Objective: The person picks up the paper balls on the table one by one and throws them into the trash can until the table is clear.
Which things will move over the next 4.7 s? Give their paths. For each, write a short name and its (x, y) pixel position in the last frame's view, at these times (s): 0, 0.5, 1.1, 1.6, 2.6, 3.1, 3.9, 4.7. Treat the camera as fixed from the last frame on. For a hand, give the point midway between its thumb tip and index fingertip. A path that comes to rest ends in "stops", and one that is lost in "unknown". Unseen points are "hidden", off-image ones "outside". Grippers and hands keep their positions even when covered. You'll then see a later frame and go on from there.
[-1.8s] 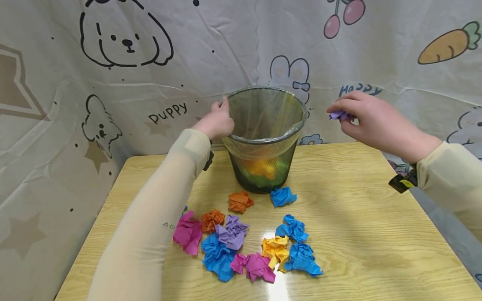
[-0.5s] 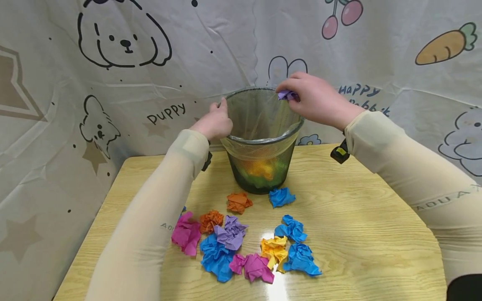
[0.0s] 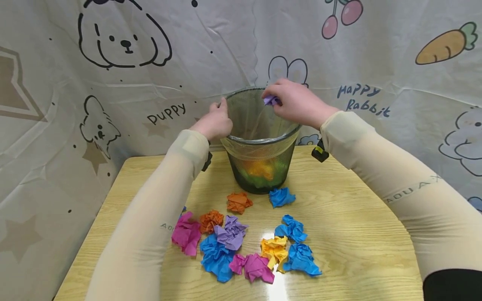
right hand: (263, 104) (260, 110) (259, 106) (263, 105) (275, 145) (274, 211) (290, 256) (287, 252)

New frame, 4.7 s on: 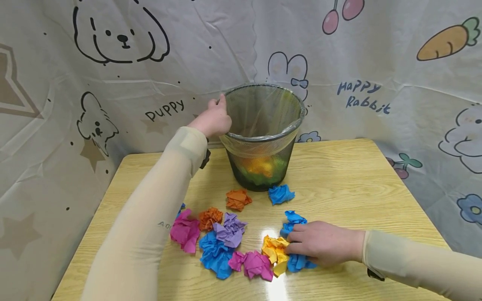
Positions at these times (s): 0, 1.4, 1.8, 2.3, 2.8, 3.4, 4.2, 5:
large blue crumpled paper ball: (299, 260) (300, 246) (300, 226) (299, 201) (300, 188) (300, 161) (290, 120) (273, 98)
right hand: (286, 249) (289, 239) (290, 218) (291, 196) (290, 185) (291, 158) (281, 118) (269, 95)

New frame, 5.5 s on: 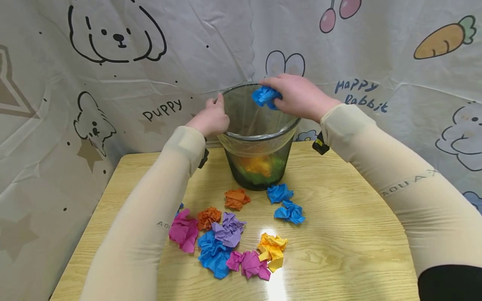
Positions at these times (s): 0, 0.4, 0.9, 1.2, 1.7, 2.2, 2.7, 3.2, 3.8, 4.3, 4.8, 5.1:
large blue crumpled paper ball: (265, 97) (249, 131) stops
blue crumpled paper ball: (289, 212) (289, 212) (289, 212) (289, 212) (289, 212) (289, 212) (286, 214) (286, 215) (288, 217) (288, 217) (288, 210) (289, 200)
right hand: (260, 93) (257, 91) (276, 98) (285, 119) (292, 166) (283, 208) (283, 214) (281, 215) (282, 218) (282, 218) (281, 211) (280, 201)

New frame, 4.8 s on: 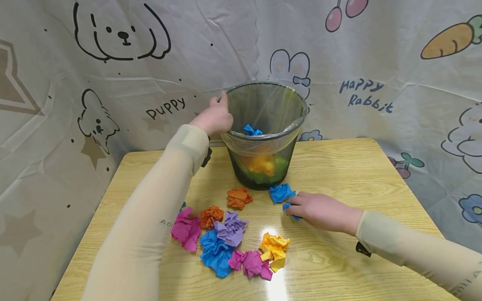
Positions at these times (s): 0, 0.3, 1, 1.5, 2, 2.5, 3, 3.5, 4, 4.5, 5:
blue crumpled paper ball: (292, 211) (294, 200) (292, 184) (294, 153) (285, 120) (281, 100) (278, 92) (276, 95) hidden hidden hidden
right hand: (284, 211) (283, 201) (286, 186) (286, 156) (278, 128) (271, 108) (269, 95) (266, 97) (262, 94) (287, 88) (316, 107)

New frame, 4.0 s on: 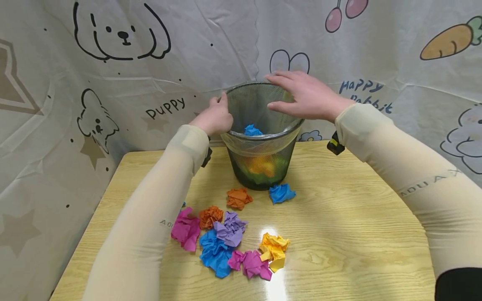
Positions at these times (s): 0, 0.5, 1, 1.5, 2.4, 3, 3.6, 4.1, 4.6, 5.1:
small blue crumpled paper ball: (282, 194) (282, 194) (282, 194) (282, 194) (278, 195) (285, 204) (289, 205) (291, 202) (293, 192) (296, 179)
right hand: (262, 94) (287, 88) (315, 107) (310, 153) (273, 196) (275, 204) (278, 208) (282, 206) (285, 198) (286, 187)

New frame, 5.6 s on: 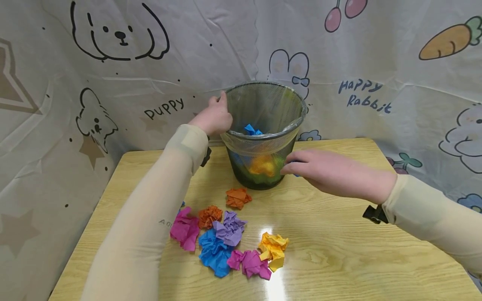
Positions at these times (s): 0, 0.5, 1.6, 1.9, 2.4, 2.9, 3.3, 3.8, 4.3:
small blue crumpled paper ball: (296, 168) (301, 146) (285, 100) (277, 99) (269, 104) (267, 105) hidden hidden hidden
right hand: (284, 172) (287, 147) (271, 104) (265, 103) (257, 108) (253, 107) (252, 106) (259, 107) unknown

